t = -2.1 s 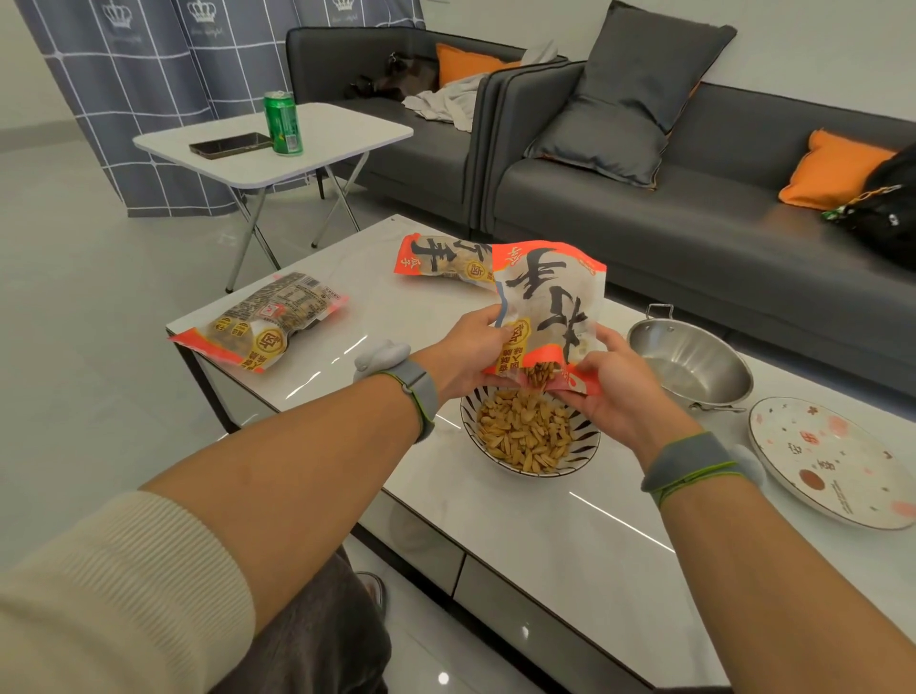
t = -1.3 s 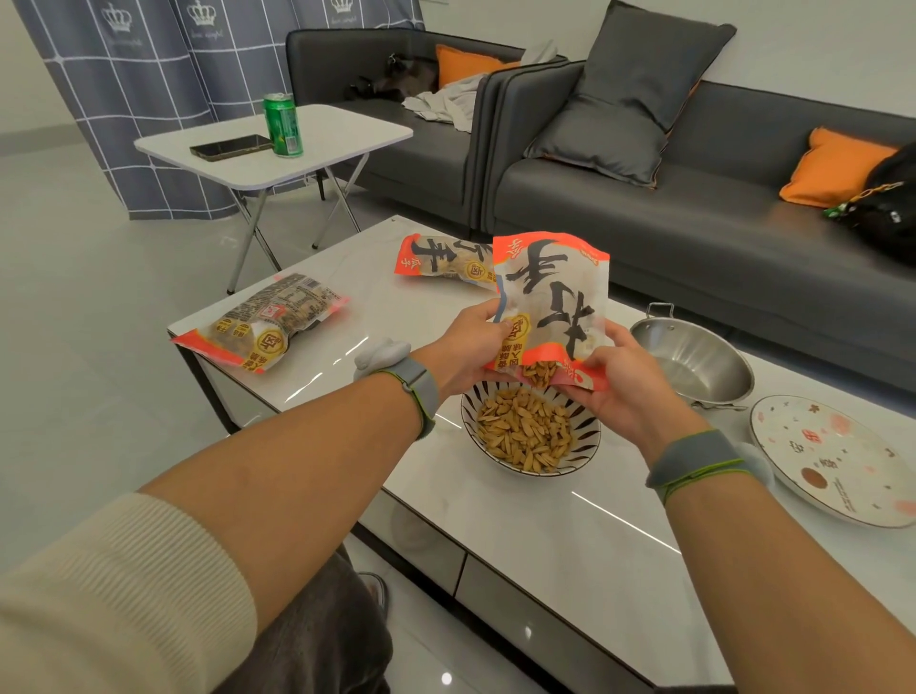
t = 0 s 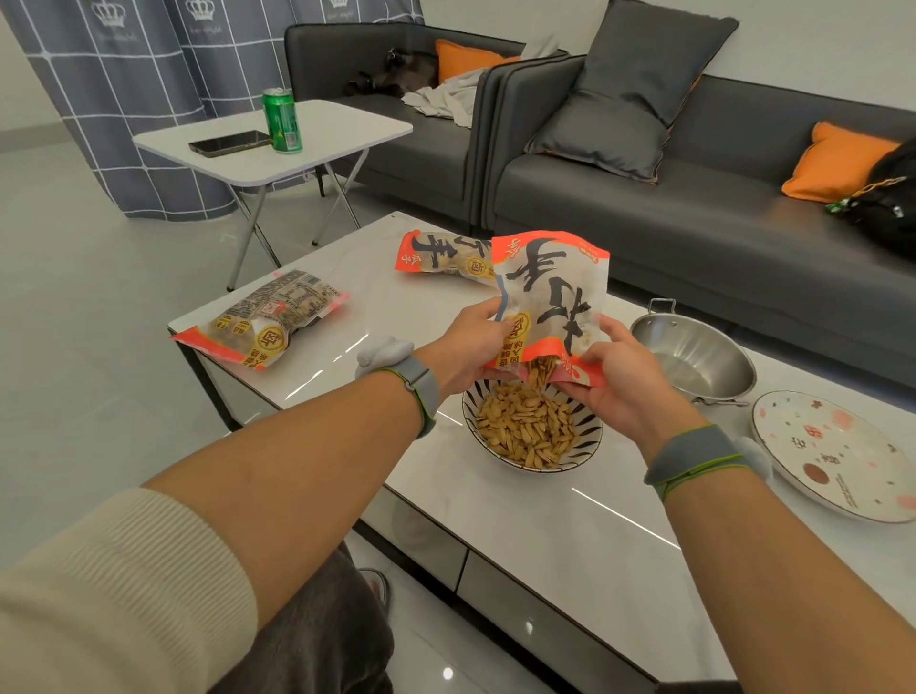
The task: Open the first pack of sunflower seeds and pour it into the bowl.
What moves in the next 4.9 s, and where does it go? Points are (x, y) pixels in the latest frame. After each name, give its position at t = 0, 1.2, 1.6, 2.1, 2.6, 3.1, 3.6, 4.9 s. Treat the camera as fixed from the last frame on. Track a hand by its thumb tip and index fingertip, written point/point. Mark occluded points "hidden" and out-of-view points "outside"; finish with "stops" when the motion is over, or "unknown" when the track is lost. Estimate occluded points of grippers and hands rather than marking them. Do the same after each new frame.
right hand: (585, 367)/(584, 319) (590, 365)/(585, 316) (592, 364)/(589, 315) (582, 367)/(581, 319) (589, 364)/(577, 328) (583, 370)/(566, 344) (592, 366)/(574, 345) (589, 367)/(579, 339)

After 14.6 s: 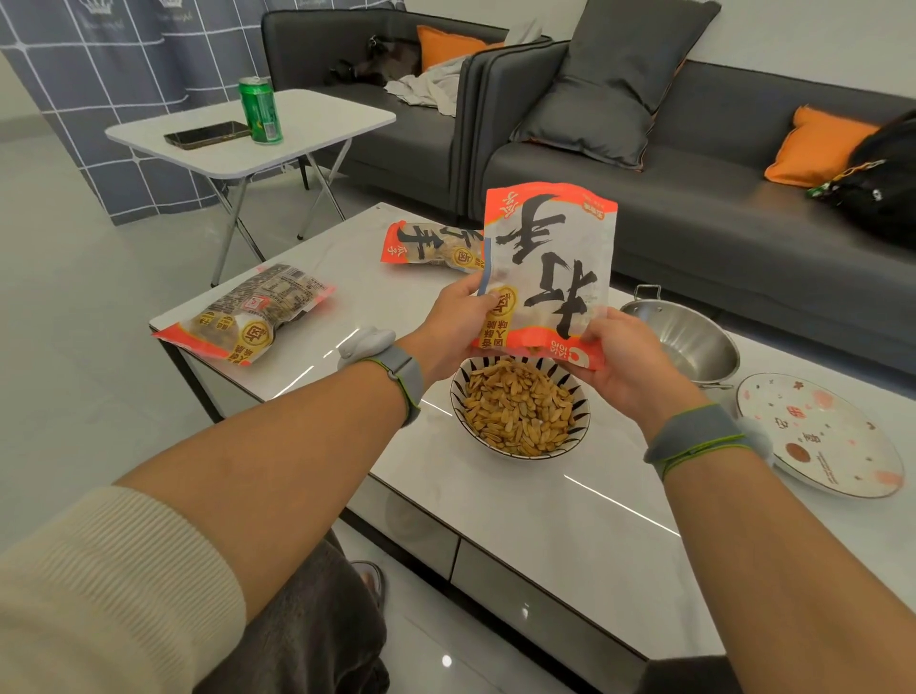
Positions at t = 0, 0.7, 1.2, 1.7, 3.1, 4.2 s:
orange-edged sunflower seed pack: (545, 272) (547, 268) (550, 272) (551, 270) (554, 275) (580, 354)
left hand: (494, 297)/(507, 272) (496, 296)/(508, 272) (500, 296)/(514, 274) (499, 294)/(511, 272) (507, 306)/(513, 301) (544, 346)/(547, 346)
right hand: (586, 347)/(569, 326) (585, 345)/(572, 327) (586, 348)/(574, 327) (586, 346)/(576, 328) (575, 351)/(568, 333) (625, 335)/(616, 341)

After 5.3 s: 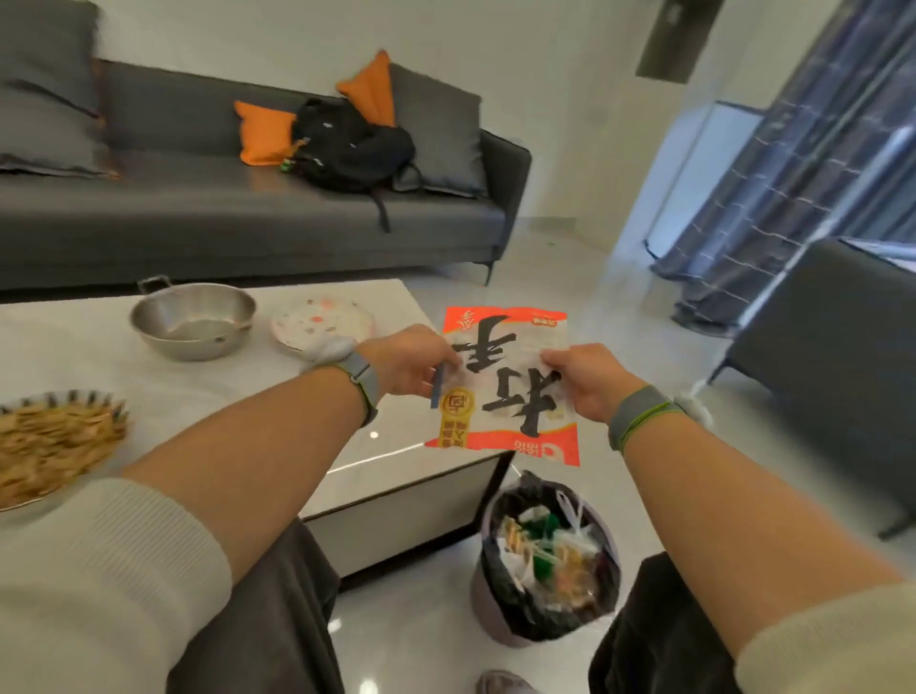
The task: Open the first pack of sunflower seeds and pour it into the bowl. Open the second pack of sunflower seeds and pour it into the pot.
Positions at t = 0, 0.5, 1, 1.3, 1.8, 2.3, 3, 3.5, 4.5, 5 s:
orange-edged sunflower seed pack: (504, 382) (605, 507) (579, 549) (569, 565) hidden hidden hidden hidden hidden hidden
orange-edged sunflower seed pack: outside outside outside outside outside outside outside outside outside (235, 347)
left hand: (458, 364)/(454, 361) (552, 479)/(552, 479) (539, 508)/(537, 507) (534, 449)/(535, 431) (259, 405)/(266, 395) outside outside outside outside (210, 297)/(207, 340)
right hand: (540, 364)/(536, 366) (635, 521)/(635, 520) (615, 527)/(618, 527) (557, 443)/(549, 432) (294, 403)/(299, 388) outside outside outside outside (190, 264)/(217, 291)

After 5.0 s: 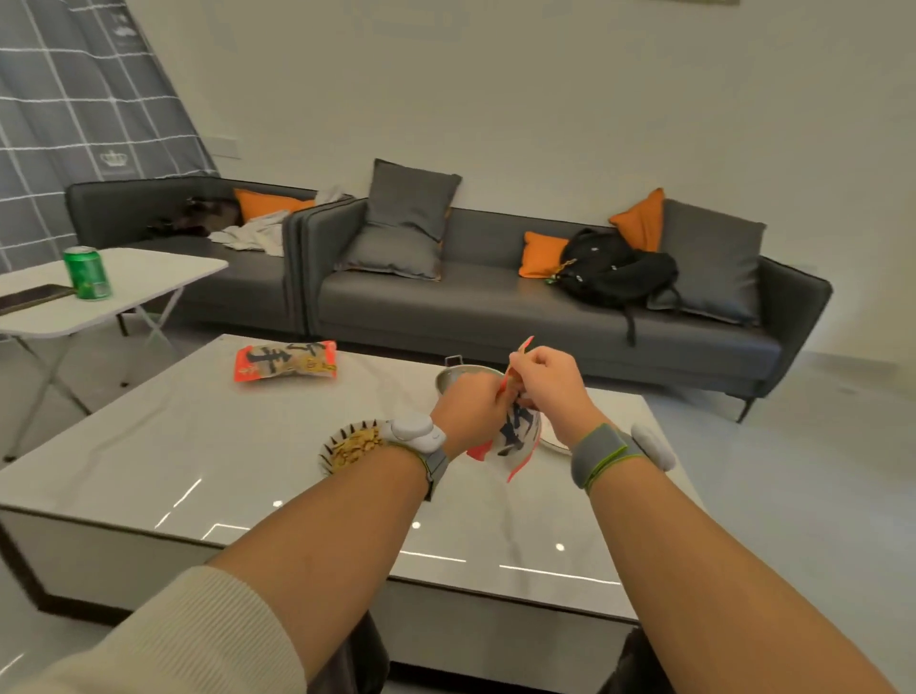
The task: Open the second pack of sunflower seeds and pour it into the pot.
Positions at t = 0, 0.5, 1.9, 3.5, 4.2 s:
orange-edged sunflower seed pack: (514, 422) (499, 453) (497, 468) (492, 416) (439, 331)
left hand: (511, 381)/(498, 412) (517, 403)/(512, 414) (505, 397)/(510, 413) (507, 391)/(477, 373) (429, 360)/(433, 331)
right hand: (509, 357)/(518, 378) (517, 384)/(515, 395) (512, 394)/(507, 407) (486, 375)/(501, 392) (513, 400)/(506, 384)

